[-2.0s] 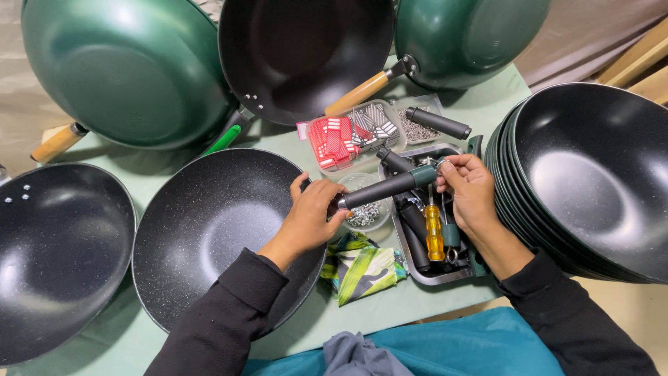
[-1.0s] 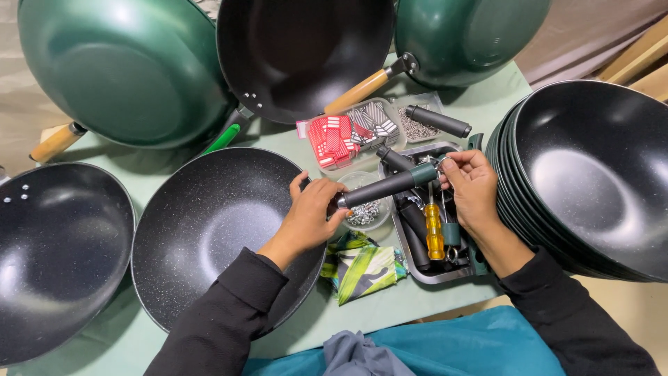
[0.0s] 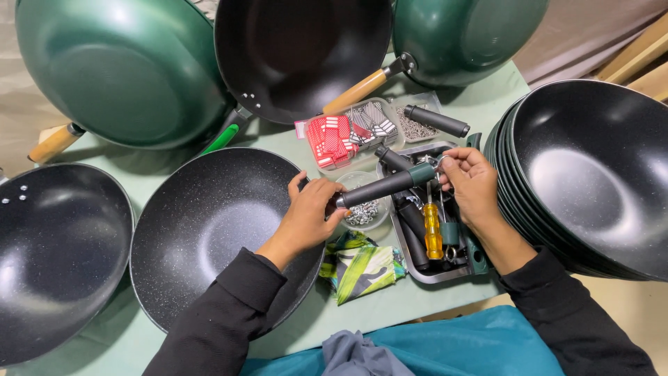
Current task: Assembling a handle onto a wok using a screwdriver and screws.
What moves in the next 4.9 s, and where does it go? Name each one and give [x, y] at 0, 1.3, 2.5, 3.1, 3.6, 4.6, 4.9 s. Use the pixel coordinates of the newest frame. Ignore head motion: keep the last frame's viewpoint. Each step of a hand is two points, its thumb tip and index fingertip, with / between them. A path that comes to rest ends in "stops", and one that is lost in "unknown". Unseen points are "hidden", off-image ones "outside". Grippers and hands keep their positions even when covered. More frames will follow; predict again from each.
right hand: [447, 158]/[448, 153] [443, 160]/[441, 156] [447, 160]/[443, 155] [445, 159]/[441, 154] [443, 162]/[444, 156] [442, 173]/[441, 151] [442, 168]/[437, 155]

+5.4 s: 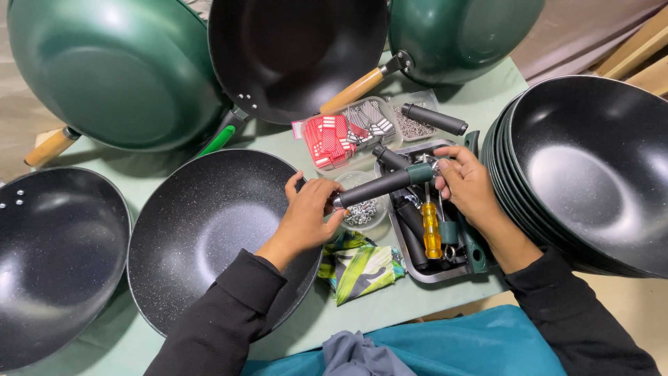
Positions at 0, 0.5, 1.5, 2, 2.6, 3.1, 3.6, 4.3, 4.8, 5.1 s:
right hand: [442, 160]/[435, 152] [443, 175]/[436, 149] [439, 164]/[428, 156] [439, 167]/[428, 159] [440, 168]/[429, 157] [441, 170]/[430, 154] [439, 165]/[430, 159] [439, 168]/[432, 157] [438, 172]/[432, 159] [437, 165]/[433, 176]

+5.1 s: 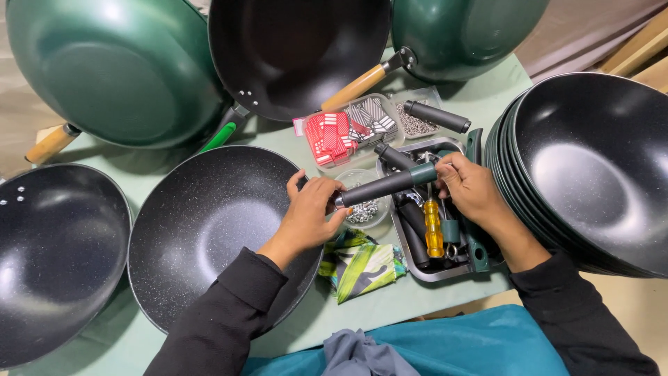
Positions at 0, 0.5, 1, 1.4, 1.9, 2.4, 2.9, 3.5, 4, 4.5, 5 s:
right hand: [439, 162]/[436, 173] [431, 174]/[426, 156] [431, 168]/[428, 156] [446, 154]/[438, 148] [441, 177]/[439, 153] [439, 161]/[440, 178] [436, 176]/[441, 155] [440, 162]/[442, 175] [442, 177]/[441, 159] [440, 170]/[432, 160] [438, 161]/[434, 157]

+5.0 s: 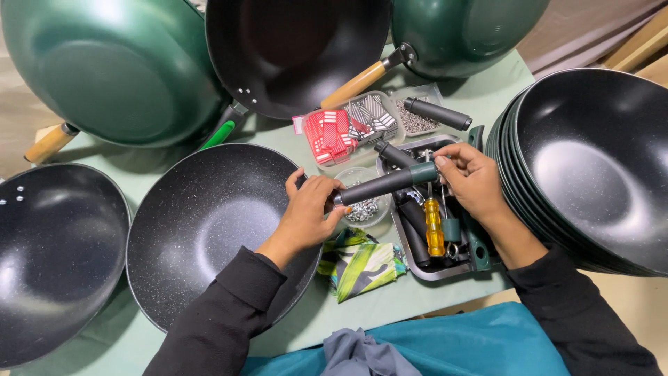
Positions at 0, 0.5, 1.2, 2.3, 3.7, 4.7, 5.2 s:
right hand: [439, 157]/[435, 153] [440, 170]/[437, 152] [440, 160]/[435, 160] [441, 159]/[436, 151] [445, 166]/[444, 156] [443, 159]/[437, 171] [442, 170]/[436, 161]

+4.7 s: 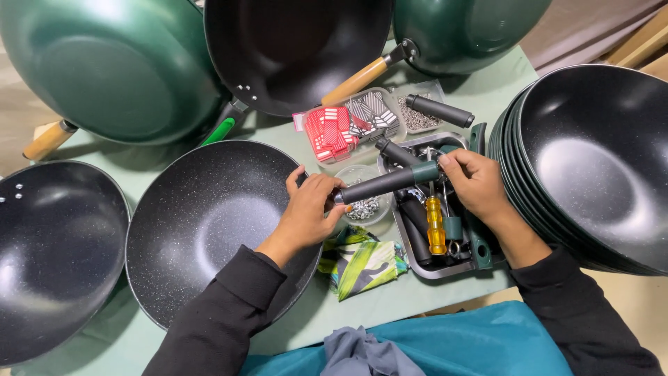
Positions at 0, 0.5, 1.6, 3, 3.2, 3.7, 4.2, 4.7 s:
right hand: [444, 156]/[439, 168] [443, 167]/[437, 158] [445, 158]/[444, 147] [448, 164]/[440, 157] [440, 177]/[438, 158] [439, 166]/[440, 158] [437, 167]/[435, 159] [446, 161]/[437, 155]

